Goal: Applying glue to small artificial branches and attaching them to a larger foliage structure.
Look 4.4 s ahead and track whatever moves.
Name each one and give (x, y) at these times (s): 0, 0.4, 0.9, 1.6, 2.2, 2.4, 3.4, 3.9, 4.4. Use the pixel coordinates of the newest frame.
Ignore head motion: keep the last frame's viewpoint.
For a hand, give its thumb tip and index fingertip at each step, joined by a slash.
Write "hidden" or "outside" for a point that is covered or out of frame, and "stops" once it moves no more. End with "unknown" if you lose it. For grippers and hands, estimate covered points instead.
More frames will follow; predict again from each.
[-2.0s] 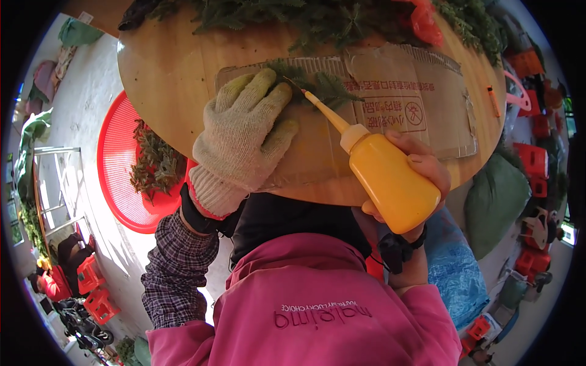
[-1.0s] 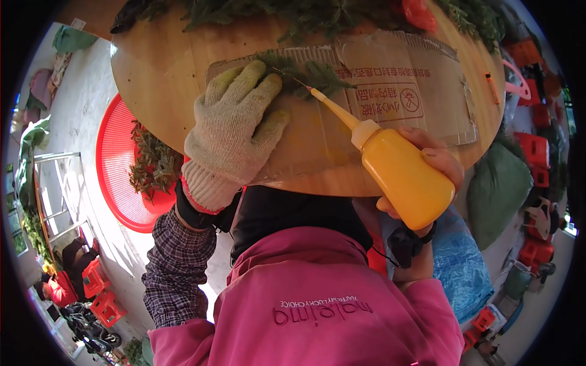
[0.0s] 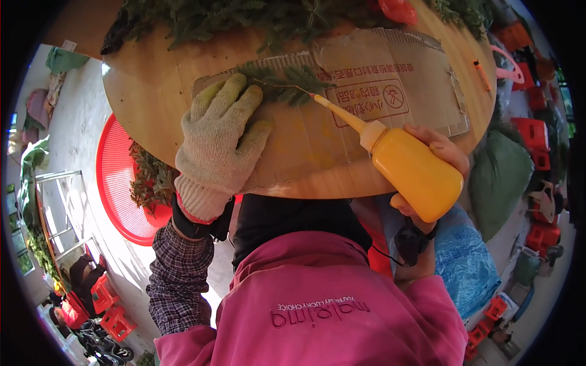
yellow glue squeeze bottle: (412, 170) (421, 168) (428, 164) (456, 166) (461, 138) (453, 144) (449, 151) stops
small green artificial sprig: (284, 84) (283, 83) (282, 83) (279, 83) (233, 95) hidden hidden hidden hidden
small green artificial sprig: hidden hidden hidden hidden hidden hidden hidden (216, 42) (259, 99)
right hand: (383, 210)/(438, 142) (392, 206)/(443, 140) (403, 203)/(448, 139) (446, 199)/(472, 138) (463, 160)/(462, 122) (457, 168)/(465, 126) (448, 180)/(458, 129) (447, 182)/(460, 129) (447, 186)/(462, 128)

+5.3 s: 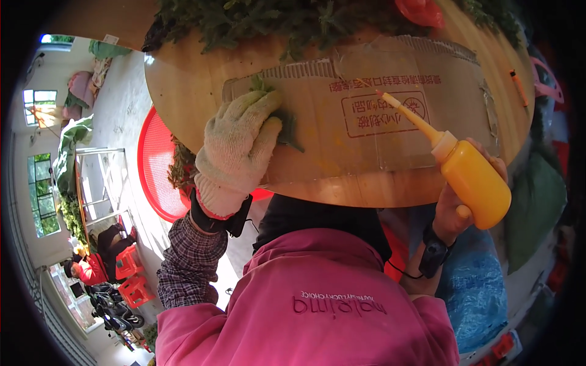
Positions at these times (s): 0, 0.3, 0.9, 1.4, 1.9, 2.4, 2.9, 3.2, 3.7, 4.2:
yellow glue squeeze bottle: (473, 180) (477, 180) (487, 174) (490, 170) (476, 192) (443, 204) (366, 198) (357, 189) (350, 192) (350, 194)
left hand: (275, 129)/(275, 99) (271, 125)/(265, 86) (278, 126)/(264, 87) (273, 122)/(256, 83) (274, 124)/(254, 83) (276, 134)/(271, 111) stops
right hand: (468, 217)/(492, 151) (469, 215)/(493, 151) (480, 206)/(503, 149) (485, 200)/(505, 146) (464, 235)/(498, 157) (417, 258)/(479, 171) (324, 228)/(396, 178) (318, 219)/(383, 167) (313, 218)/(373, 173) (311, 217)/(371, 175)

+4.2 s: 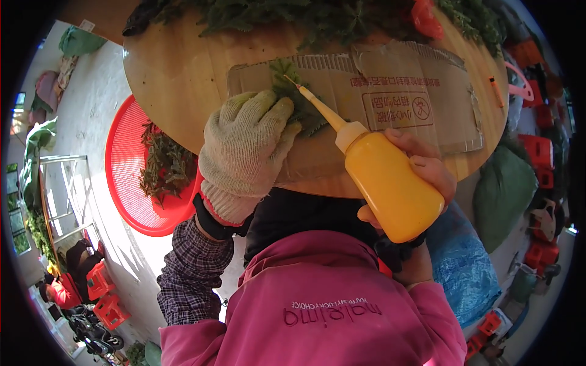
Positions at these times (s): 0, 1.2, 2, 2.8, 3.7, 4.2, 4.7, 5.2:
yellow glue squeeze bottle: (391, 182) (381, 195) (396, 206) (420, 196) (434, 197) (436, 202) stops
right hand: (348, 210)/(412, 163) (343, 223)/(401, 182) (359, 232)/(415, 189) (381, 234)/(439, 168) (400, 238)/(453, 171) (398, 244)/(455, 179) stops

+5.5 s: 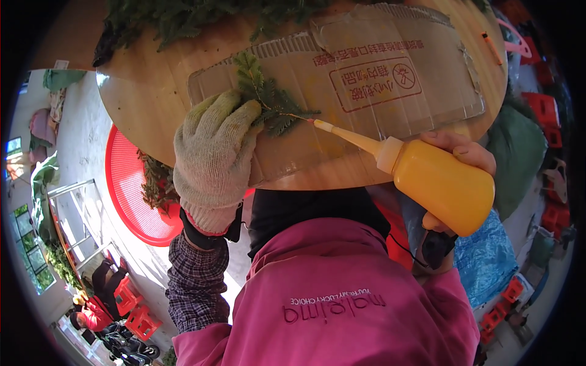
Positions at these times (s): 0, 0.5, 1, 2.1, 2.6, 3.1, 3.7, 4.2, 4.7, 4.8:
yellow glue squeeze bottle: (440, 184) (447, 174) (467, 167) (465, 135) (466, 140) (467, 141) (467, 142) (467, 144) (473, 156) (467, 168)
small green artificial sprig: hidden hidden hidden hidden (233, 91) (271, 93) (272, 94) (265, 87) (269, 87) (274, 87)
left hand: (252, 130)/(253, 106) (246, 128)/(248, 106) (242, 130)/(246, 106) (181, 45)/(176, 35) (234, 133)/(226, 121) (254, 111)/(257, 79) (257, 119)/(262, 75) (264, 125)/(249, 79) (272, 123)/(248, 78) (277, 125)/(253, 82)
right hand: (402, 232)/(458, 153) (423, 225)/(464, 142) (455, 211)/(475, 130) (470, 165)/(469, 108) (472, 172)/(471, 110) (474, 175)/(473, 111) (473, 175)/(472, 110) (470, 179)/(479, 108) (471, 200)/(488, 117) (454, 217)/(488, 132)

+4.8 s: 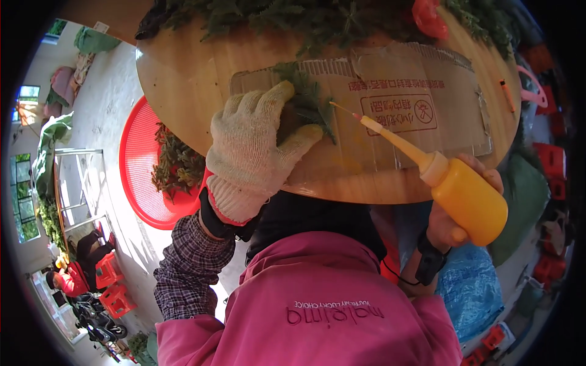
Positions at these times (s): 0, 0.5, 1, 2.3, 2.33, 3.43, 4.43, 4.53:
yellow glue squeeze bottle: (466, 198) (410, 235) (378, 213) (367, 193) (367, 194) (379, 221) (404, 244) (409, 240)
left hand: (303, 132)/(290, 89) (284, 120)/(278, 84) (282, 98)/(284, 67) unknown
right hand: (450, 241)/(489, 167) (361, 269)/(443, 234) (334, 233)/(406, 202) (329, 208)/(383, 179) (329, 208)/(383, 180) (339, 230)/(397, 211) (359, 260)/(427, 228) (367, 257)/(433, 223)

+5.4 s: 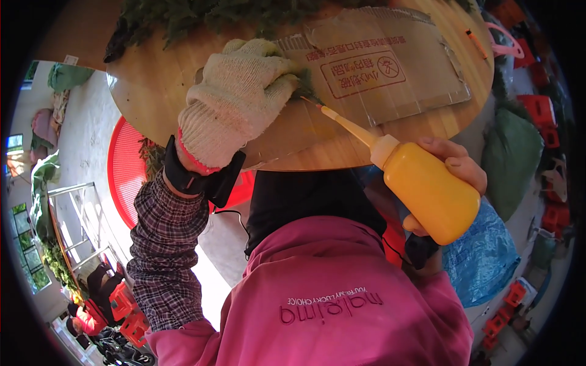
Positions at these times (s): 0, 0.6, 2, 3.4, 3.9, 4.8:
yellow glue squeeze bottle: (428, 188) (417, 177) (464, 166) (450, 148) (458, 151) (453, 151)
small green artificial sprig: (299, 80) (299, 78) (210, 103) hidden hidden hidden
bushy green artificial sprig: hidden hidden hidden (205, 70) (245, 83) (242, 78)
left hand: (286, 80)/(288, 67) (289, 80)/(288, 68) (186, 119)/(193, 100) (208, 96)/(189, 72) (289, 124)/(280, 88) (237, 103)/(206, 62)
right hand: (393, 234)/(455, 160) (381, 210)/(436, 151) (452, 213)/(484, 135) (425, 193)/(465, 128) (453, 204)/(470, 119) (448, 210)/(464, 120)

